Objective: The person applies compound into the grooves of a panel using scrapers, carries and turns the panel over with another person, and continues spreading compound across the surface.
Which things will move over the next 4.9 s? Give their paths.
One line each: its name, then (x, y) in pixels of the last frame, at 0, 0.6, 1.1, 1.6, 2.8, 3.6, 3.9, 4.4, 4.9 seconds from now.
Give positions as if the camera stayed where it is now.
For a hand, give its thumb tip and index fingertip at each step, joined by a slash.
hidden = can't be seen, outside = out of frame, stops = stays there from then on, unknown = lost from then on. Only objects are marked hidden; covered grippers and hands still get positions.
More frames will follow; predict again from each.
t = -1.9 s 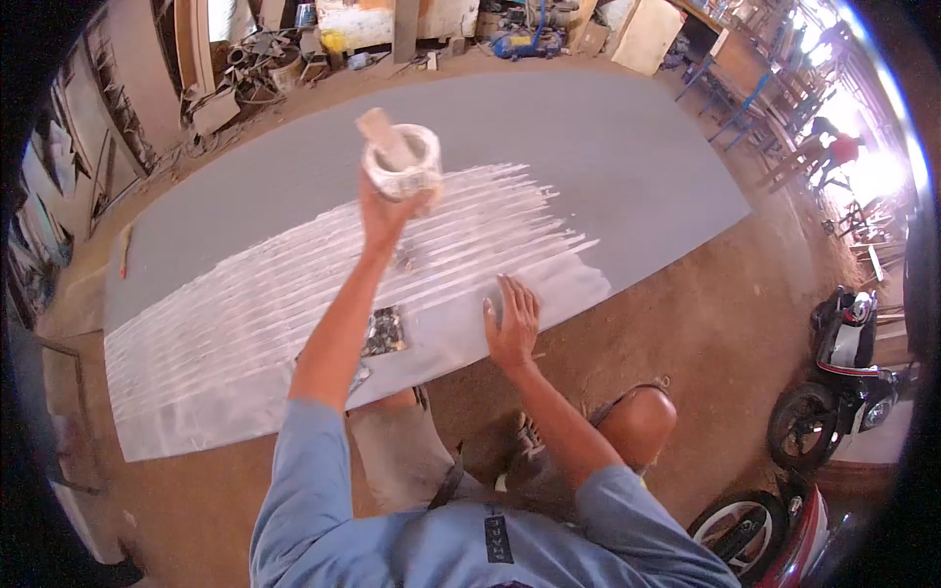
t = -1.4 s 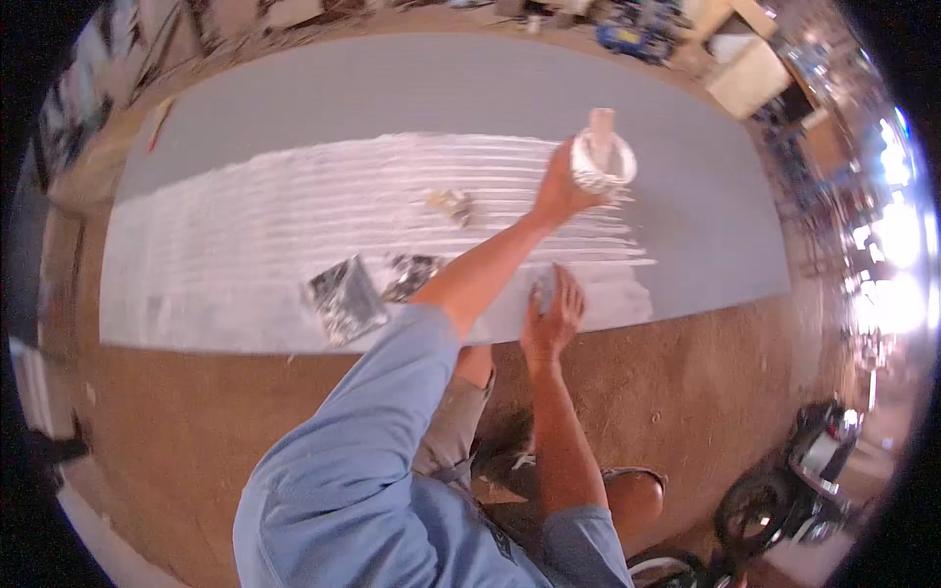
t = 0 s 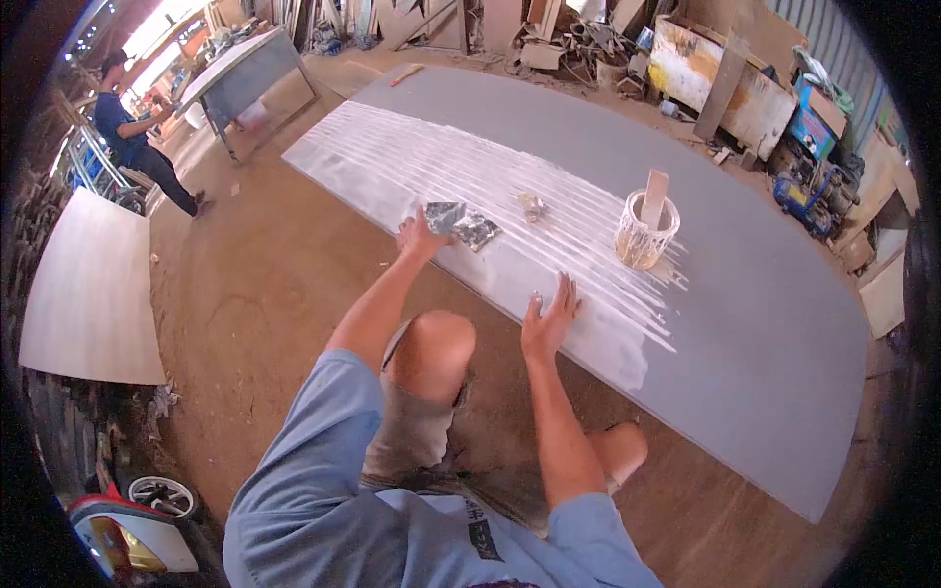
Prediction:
flat wooden stirring stick: (654, 198) (654, 198) (654, 198) (657, 199) (621, 211) (621, 224) (627, 229) (634, 235) (626, 226)
large metal scraper: (443, 218) (433, 221) (573, 267) (657, 342) (655, 349) (661, 357) stops
left hand: (453, 242)/(418, 201) (421, 216)/(417, 211) (543, 287)/(543, 283) (659, 191)/(656, 176) (626, 208)/(624, 203) (624, 221)/(623, 205) (628, 222)/(628, 212) (636, 232)/(638, 214) (631, 219)/(627, 212)
right hand: (538, 296)/(564, 274) (537, 291)/(560, 274) (554, 296)/(543, 296) (656, 365)/(670, 372) (651, 365)/(653, 359) (651, 358)/(648, 353) stops

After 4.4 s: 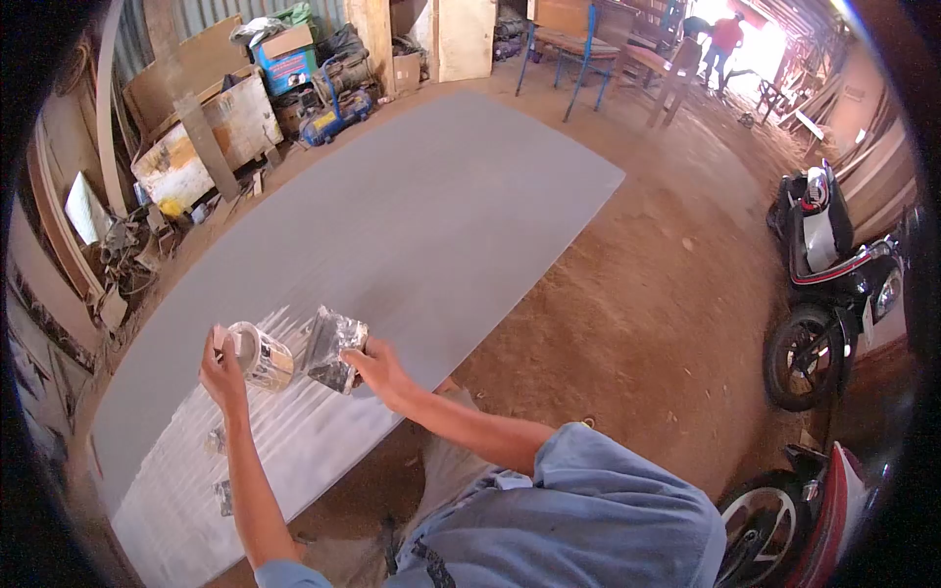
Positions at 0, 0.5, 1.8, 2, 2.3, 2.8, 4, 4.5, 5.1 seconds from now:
flat wooden stirring stick: (228, 340) (223, 341) (177, 332) (176, 335) (181, 336) (200, 336) (198, 325) (186, 292) (217, 297)
large metal scraper: (334, 348) (333, 350) (270, 341) (256, 357) (247, 361) (251, 359) (273, 325) (266, 336) (269, 335)
left hand: (225, 336)/(214, 326) (218, 334)/(215, 333) (151, 332)/(152, 324) (146, 336)/(146, 327) (154, 339)/(146, 326) (202, 341)/(186, 319) (170, 316)/(175, 314) (155, 289)/(150, 274) (214, 299)/(198, 275)
right hand: (344, 349)/(342, 357) (341, 353)/(339, 355) (281, 330)/(280, 333) (263, 345)/(261, 349) (256, 347)/(255, 349) (253, 352)/(249, 348) (285, 318)/(279, 318) (280, 325)/(271, 320) (278, 326)/(273, 325)

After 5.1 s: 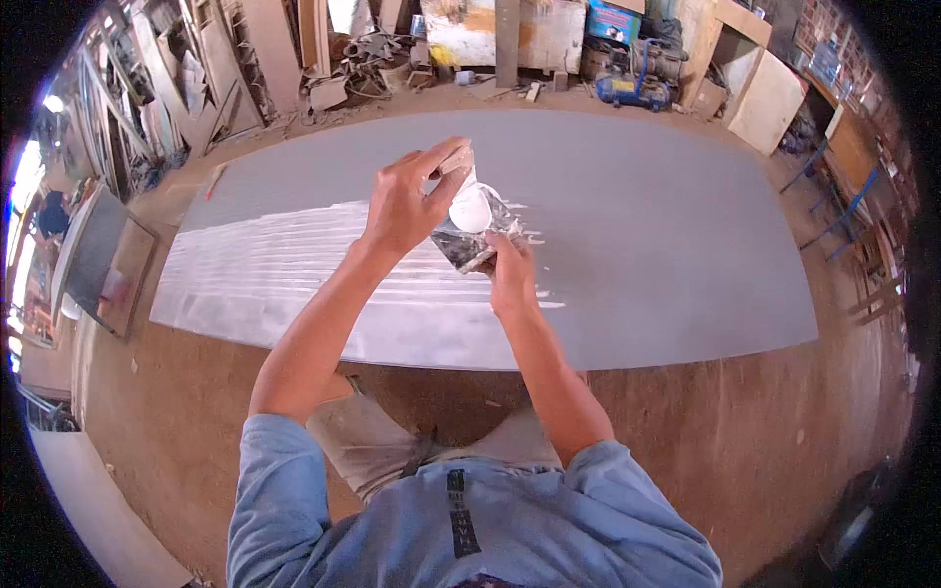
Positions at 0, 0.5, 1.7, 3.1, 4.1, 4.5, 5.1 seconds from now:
white compound bucket: (482, 200) (482, 200) (482, 200) (402, 201) stops
flat wooden stirring stick: (460, 169) (447, 193) (383, 179) stops
large metal scraper: (475, 232) (541, 200) (531, 205) (515, 283) (560, 216) (555, 209) (562, 269)
left hand: (462, 171)/(462, 140) (439, 179)/(427, 159) (398, 251)/(393, 234) (418, 228)/(377, 205) (399, 267)/(392, 247) (400, 266)/(393, 246) unknown
right hand: (490, 233)/(484, 227) (570, 201)/(559, 196) (532, 220)/(521, 203) (531, 298)/(512, 281) (571, 230)/(555, 210) (571, 216)/(554, 199) (576, 282)/(556, 267)

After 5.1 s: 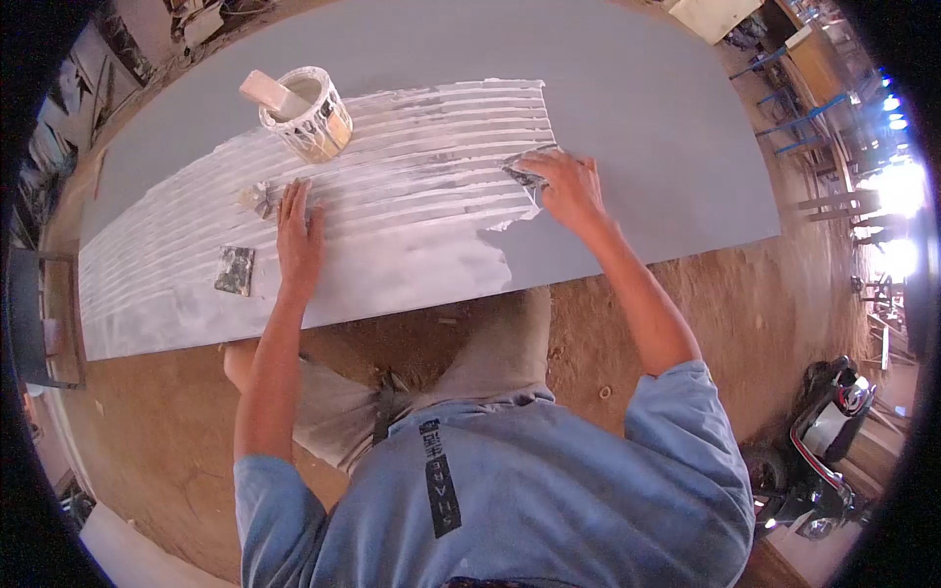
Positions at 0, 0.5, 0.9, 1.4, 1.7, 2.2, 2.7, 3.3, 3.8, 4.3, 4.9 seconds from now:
large metal scraper: (529, 169) (593, 200) (562, 94) (552, 97) (560, 126) (582, 200) (594, 131) (568, 89) (458, 92) (457, 111) (409, 117)
right hand: (550, 184)/(521, 166) (612, 219)/(587, 192) (579, 107)/(561, 85) (571, 109)/(550, 86) (581, 142)/(560, 120) (603, 220)/(578, 195) (616, 149)/(598, 120) (589, 97)/(569, 80) (482, 97)/(462, 86) (482, 117)/(460, 106) (429, 130)/(414, 112)

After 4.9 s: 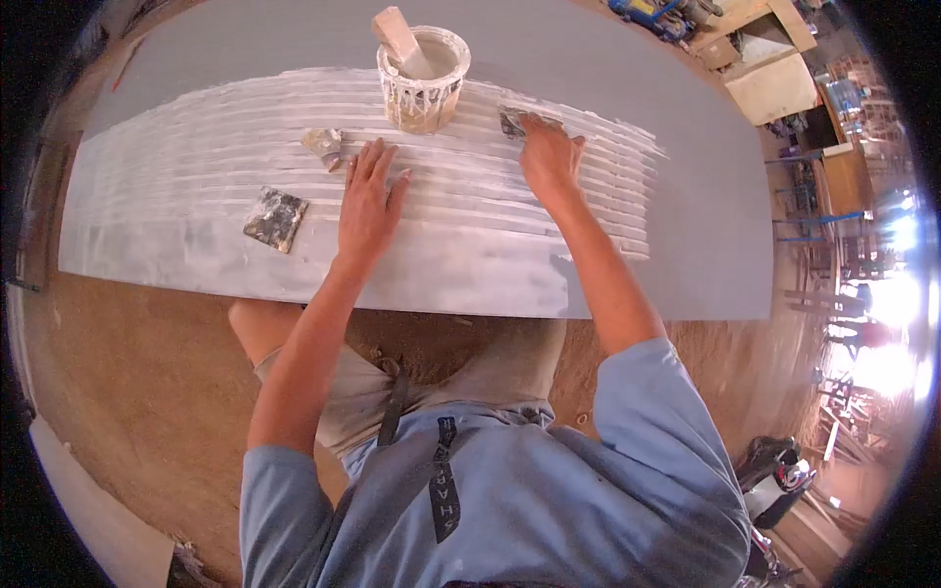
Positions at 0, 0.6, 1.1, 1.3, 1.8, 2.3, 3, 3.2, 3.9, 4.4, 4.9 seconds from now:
large metal scraper: (519, 123) (536, 116) (522, 111) (556, 110) (543, 166) (545, 220) (539, 192) (540, 210) (554, 186) (564, 249) (575, 274)
right hand: (535, 145)/(524, 121) (554, 128)/(543, 105) (542, 128)/(531, 104) (569, 129)/(552, 108) (563, 185)/(546, 158) (563, 244)/(551, 211) (563, 217)/(546, 180) (564, 226)/(547, 194) (579, 203)/(562, 180) (587, 270)/(571, 239) (590, 306)/(583, 267)

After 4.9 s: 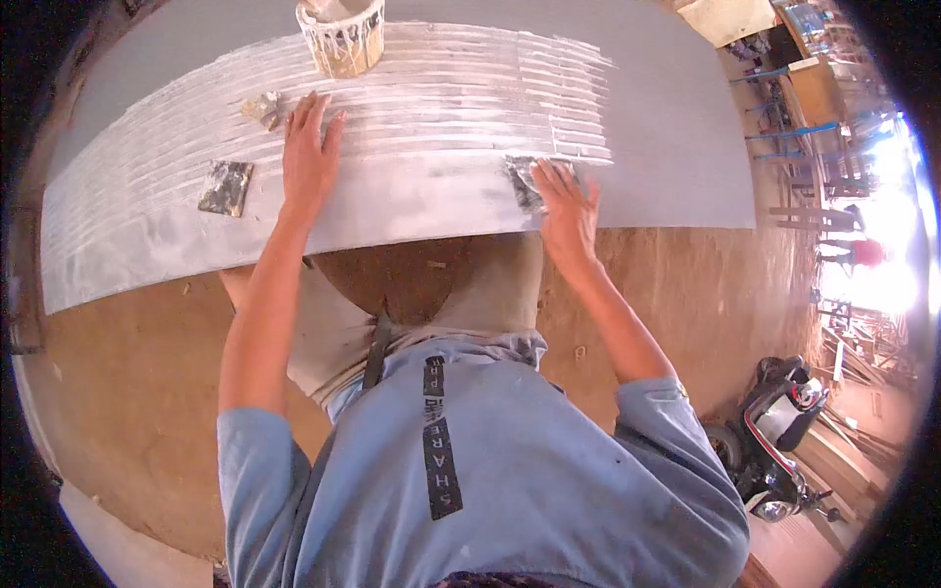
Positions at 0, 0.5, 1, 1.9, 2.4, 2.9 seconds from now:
large metal scraper: (531, 181) (602, 174) (484, 179) (615, 177) (550, 168) (599, 229)
right hand: (553, 213)/(537, 173) (609, 187)/(607, 177) (502, 201)/(502, 176) (627, 189)/(629, 183) (561, 195)/(560, 166) (604, 255)/(619, 222)

